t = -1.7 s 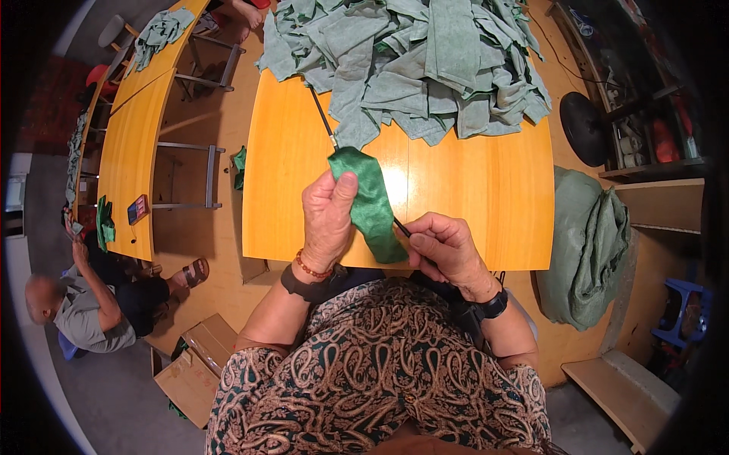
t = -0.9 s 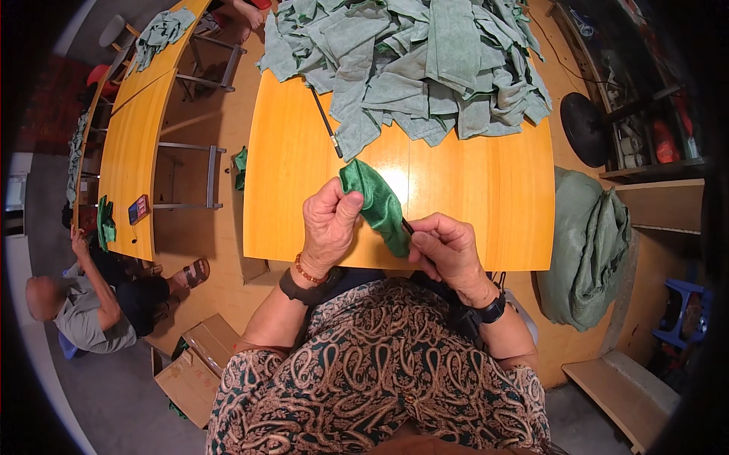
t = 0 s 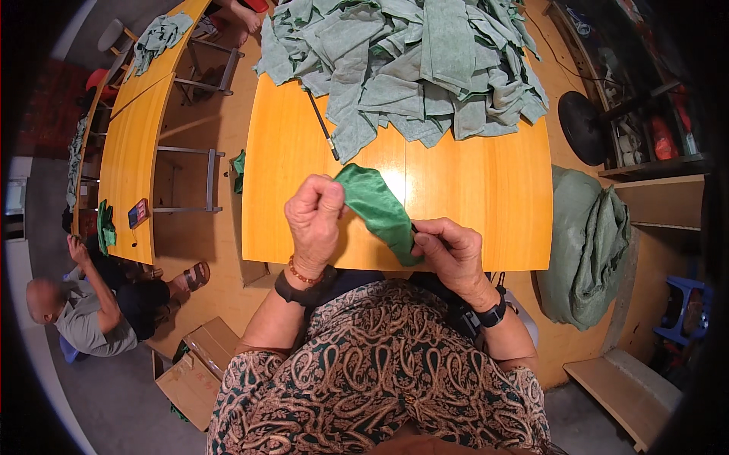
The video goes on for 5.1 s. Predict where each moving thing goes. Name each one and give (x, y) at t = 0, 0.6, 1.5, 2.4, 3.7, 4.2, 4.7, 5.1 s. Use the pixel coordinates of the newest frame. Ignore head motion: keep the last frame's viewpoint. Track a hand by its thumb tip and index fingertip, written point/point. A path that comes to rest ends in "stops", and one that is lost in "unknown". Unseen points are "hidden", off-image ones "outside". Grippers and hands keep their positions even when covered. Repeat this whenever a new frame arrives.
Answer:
shiny green fabric sleeve: (380, 210) (372, 207) (374, 213) (378, 218) (373, 227) (229, 216) (212, 242) hidden
thin black stick: (413, 229) (413, 239) (417, 237) (416, 243) (412, 242) (393, 201) (352, 160) (436, 145)
grey-green fabric sleeve with shiny green side: (355, 134) (355, 134) (355, 134) (355, 134) (355, 134) (355, 134) (357, 149) (401, 165)
left hand: (339, 185)/(340, 201) (347, 186)/(346, 177) (360, 204)/(356, 182) (359, 200)/(361, 182) (362, 202)/(379, 207) (190, 203)/(212, 197) (205, 234)/(210, 233) (229, 210)/(215, 192)
right hand: (419, 237)/(412, 226) (419, 251)/(414, 236) (420, 245)/(414, 236) (423, 247)/(414, 245) (422, 242)/(411, 245) (403, 224)/(400, 221) (362, 171)/(367, 165) (432, 161)/(425, 164)

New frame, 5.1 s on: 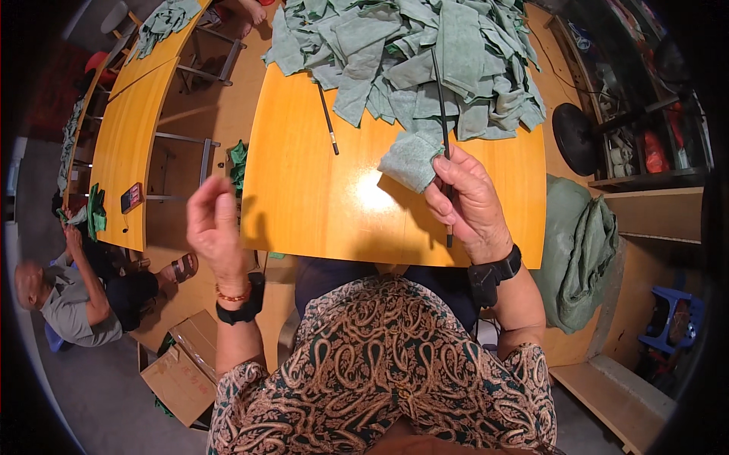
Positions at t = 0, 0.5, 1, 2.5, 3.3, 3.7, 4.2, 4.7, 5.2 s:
thin black stick: (445, 142) (448, 162) (411, 163) (359, 168) (335, 253) (334, 252) (336, 227) (357, 167) (382, 163)
grey-green fabric sleeve with shiny green side: (412, 159) (385, 162) (380, 177) (349, 213) (330, 172) (331, 173) (338, 177) (346, 181) (360, 181)
left hand: (232, 196)/(218, 178) (376, 169)/(386, 161) (367, 159)/(375, 154) (349, 178)/(365, 189) (329, 145)/(365, 140) (331, 145)/(368, 144) (335, 147)/(372, 147) (336, 152)/(368, 154) (333, 153)/(365, 157)
right hand: (440, 158)/(434, 160) (434, 167)/(421, 164) (403, 180)/(397, 186) (368, 196)/(351, 175) (359, 266)/(333, 232) (360, 266)/(336, 233) (357, 248)/(347, 215) (346, 201)/(354, 195) (371, 186)/(371, 193)

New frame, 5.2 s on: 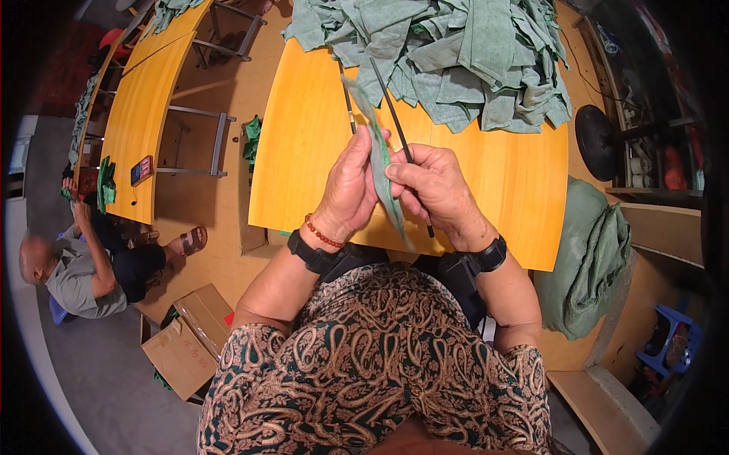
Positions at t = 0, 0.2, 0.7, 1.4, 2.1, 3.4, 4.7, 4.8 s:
thin black stick: (404, 146) (412, 145) (411, 156) (429, 160) (425, 204) (418, 211) (417, 204) (419, 199)
grey-green fabric sleeve with shiny green side: (380, 163) (389, 158) (400, 186) (403, 184) (367, 177) (392, 168) (385, 161) (386, 194)
left hand: (353, 132)/(387, 139) (364, 136)/(377, 131) (393, 180)/(395, 175) (400, 184)/(398, 180) (362, 157)/(361, 134) (381, 157)/(383, 149) (374, 148)/(372, 144) (390, 168)/(388, 164)
right hand: (392, 169)/(391, 176) (401, 166)/(400, 172) (396, 186)/(401, 187) (410, 192)/(417, 194) (443, 222)/(428, 209) (431, 223)/(414, 216) (436, 226)/(416, 219) (437, 220)/(419, 212)

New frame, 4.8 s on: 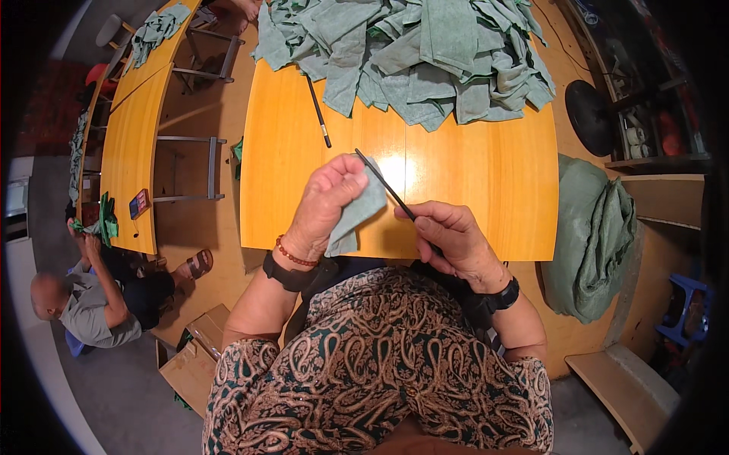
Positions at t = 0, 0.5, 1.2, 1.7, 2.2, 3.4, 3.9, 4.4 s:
thin black stick: (400, 204) (400, 224) (400, 219) (390, 229) (395, 220) (396, 215) (397, 221) (400, 224)
grey-green fabric sleeve with shiny green side: (364, 202) (346, 193) (341, 195) (336, 193) (341, 183) (355, 180) (351, 182) (364, 177)
left hand: (365, 176)/(364, 172) (337, 171)/(348, 172) (335, 173)/(345, 173) (330, 180)/(341, 181) (329, 172)/(338, 169) (366, 181)/(369, 175) (343, 174)/(348, 166) (355, 187)/(349, 184)
right hand: (420, 222)/(401, 216) (421, 239)/(402, 236) (418, 236)/(400, 233) (411, 239)/(395, 235) (415, 233)/(400, 229) (413, 229)/(396, 224) (412, 233)/(396, 229) (415, 236)/(396, 231)

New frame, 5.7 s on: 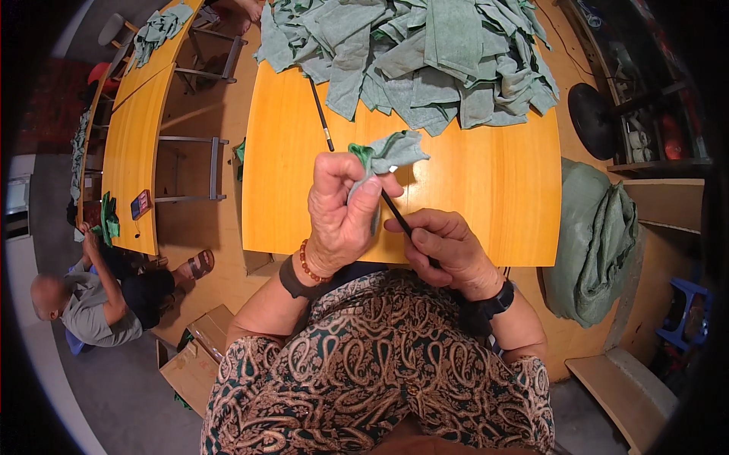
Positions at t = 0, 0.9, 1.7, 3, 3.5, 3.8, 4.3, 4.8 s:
thin black stick: (398, 216) (405, 213) (397, 216) (397, 213) (425, 211) (411, 219) (414, 226) (416, 218)
grey-green fabric sleeve with shiny green side: (376, 159) (358, 159) (369, 165) (365, 171) (357, 173) (360, 184) (368, 192) (358, 181)
left hand: (382, 184)/(364, 173) (347, 156)/(340, 149) (359, 170)/(353, 168) (362, 173)/(349, 161) (346, 164)/(339, 159) (349, 169)/(346, 162) (355, 185)/(351, 183) (347, 169)/(340, 165)
right hand: (417, 232)/(390, 227) (426, 230)/(408, 208) (411, 223)/(393, 204) (406, 226)/(392, 206) (439, 237)/(424, 214) (431, 238)/(413, 219) stops

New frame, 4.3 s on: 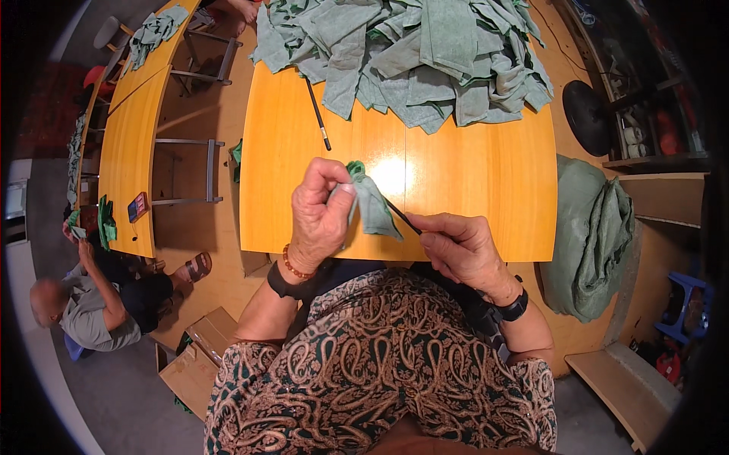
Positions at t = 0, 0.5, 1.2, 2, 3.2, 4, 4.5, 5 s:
thin black stick: (410, 224) (412, 216) (403, 210) (405, 218) (407, 197) (409, 214) (413, 217) (423, 207)
grey-green fabric sleeve with shiny green side: (363, 191) (353, 180) (378, 185) (356, 176) (394, 185) (392, 195) (389, 194) (393, 184)
left hand: (351, 184)/(346, 182) (342, 168)/(336, 165) (373, 189)/(368, 186) (349, 174)/(346, 170) (396, 203)/(389, 199) (387, 182)/(393, 178) (371, 180)/(386, 182) (387, 197)/(388, 185)
right hand: (424, 238)/(407, 220) (426, 233)/(408, 215) (417, 222)/(400, 208) (424, 232)/(406, 219) (414, 204)/(404, 198) (418, 223)/(406, 219) (425, 231)/(415, 227) (433, 217)/(422, 215)

